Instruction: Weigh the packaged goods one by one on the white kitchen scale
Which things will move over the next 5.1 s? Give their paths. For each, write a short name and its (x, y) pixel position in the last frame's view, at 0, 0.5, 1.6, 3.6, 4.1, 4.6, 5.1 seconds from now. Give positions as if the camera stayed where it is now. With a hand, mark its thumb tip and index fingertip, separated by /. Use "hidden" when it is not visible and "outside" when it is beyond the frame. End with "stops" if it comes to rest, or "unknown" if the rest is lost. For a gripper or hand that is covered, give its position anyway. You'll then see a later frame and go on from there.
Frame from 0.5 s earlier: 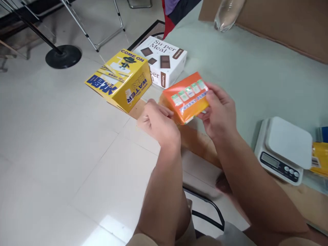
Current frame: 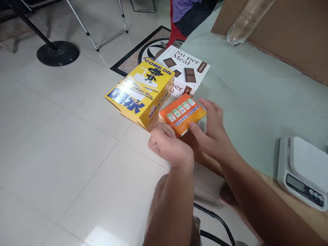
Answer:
orange and yellow wrapped pack: (182, 115) (174, 108) (174, 103) stops
pink floral box: outside outside outside outside outside (275, 98) (211, 90)
left hand: (159, 123)/(163, 147) (160, 118)/(168, 138) outside outside outside outside/(280, 107) (236, 114)/(215, 102)
right hand: (187, 124)/(195, 103) (178, 135)/(183, 124) outside outside outside (306, 100)/(300, 96) (228, 79)/(228, 78)

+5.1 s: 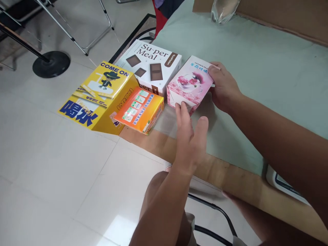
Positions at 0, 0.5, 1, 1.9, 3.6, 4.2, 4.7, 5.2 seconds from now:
pink floral box: (191, 83) (182, 79) stops
round Dove jar: outside outside outside outside outside outside (188, 133) (205, 137)
left hand: (203, 114)/(186, 100) (262, 160)/(247, 171) outside outside outside unknown
right hand: (205, 69)/(204, 68) outside/(327, 158) unknown

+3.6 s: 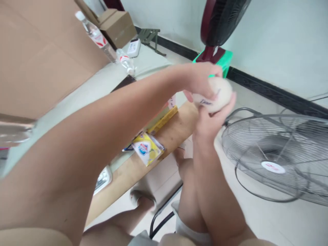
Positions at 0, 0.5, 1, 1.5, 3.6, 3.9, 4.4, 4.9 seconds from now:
round Dove jar: (214, 94) (43, 226) outside (37, 244) outside outside stops
left hand: (211, 96)/(219, 86) outside outside outside outside outside (93, 203)/(91, 222) (148, 158)/(145, 147)
right hand: (200, 105)/(228, 88) outside outside outside/(21, 241) outside outside (73, 196)/(73, 199) (145, 149)/(150, 150)

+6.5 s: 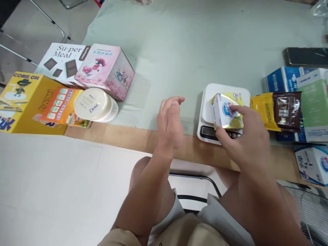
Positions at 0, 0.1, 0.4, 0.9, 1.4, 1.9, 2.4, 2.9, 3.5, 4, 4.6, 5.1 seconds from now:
yellow and white soap box: (228, 111) (224, 112) (189, 113) (188, 109) (194, 106) stops
blue and white soap box: (313, 165) (313, 165) (313, 165) (313, 165) (313, 165) (311, 155) (293, 161) (232, 108) (230, 106) (198, 100) (193, 99) (193, 99)
left hand: (172, 99)/(186, 102) (166, 98)/(182, 102) (175, 105)/(174, 102) unknown
right hand: (219, 126)/(227, 108) (217, 129)/(222, 110) (185, 131)/(189, 115) (184, 132)/(181, 127) (215, 140)/(208, 139) outside outside/(311, 162) (238, 128)/(232, 113) (228, 126)/(229, 111) (200, 120)/(193, 108) (226, 124)/(226, 103) outside

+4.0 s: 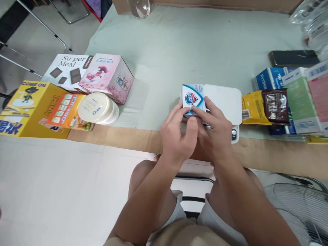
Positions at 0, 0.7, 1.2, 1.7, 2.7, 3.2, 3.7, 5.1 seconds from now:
pink toothpaste box: (319, 94) (319, 94) (319, 94) outside (233, 94) (139, 74) (134, 91) (135, 91)
green toothpaste box: (300, 100) (300, 100) (300, 100) (300, 100) (300, 100) (300, 100) hidden outside
left hand: (192, 115)/(193, 109) (184, 103)/(176, 89) outside outside (255, 148)/(235, 113) (121, 114)/(127, 100) (122, 115)/(122, 123) outside
right hand: (196, 117)/(189, 107) (219, 119)/(218, 100) outside outside (228, 130)/(228, 114) (134, 116)/(127, 102) (136, 120)/(129, 108) (311, 142)/(316, 127)

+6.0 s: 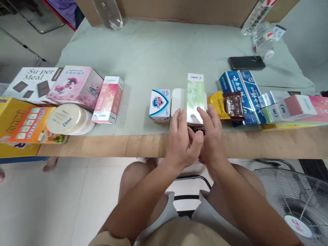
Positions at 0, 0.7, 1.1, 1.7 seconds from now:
green toothpaste box: (195, 99) (126, 86) (90, 100) (66, 104)
left hand: (202, 132)/(186, 109) (90, 137)/(102, 143) (83, 132)/(85, 130) (125, 133)/(142, 148)
right hand: (188, 126)/(195, 110) (131, 130)/(132, 110) (98, 123)/(99, 107) (184, 137)/(181, 135)

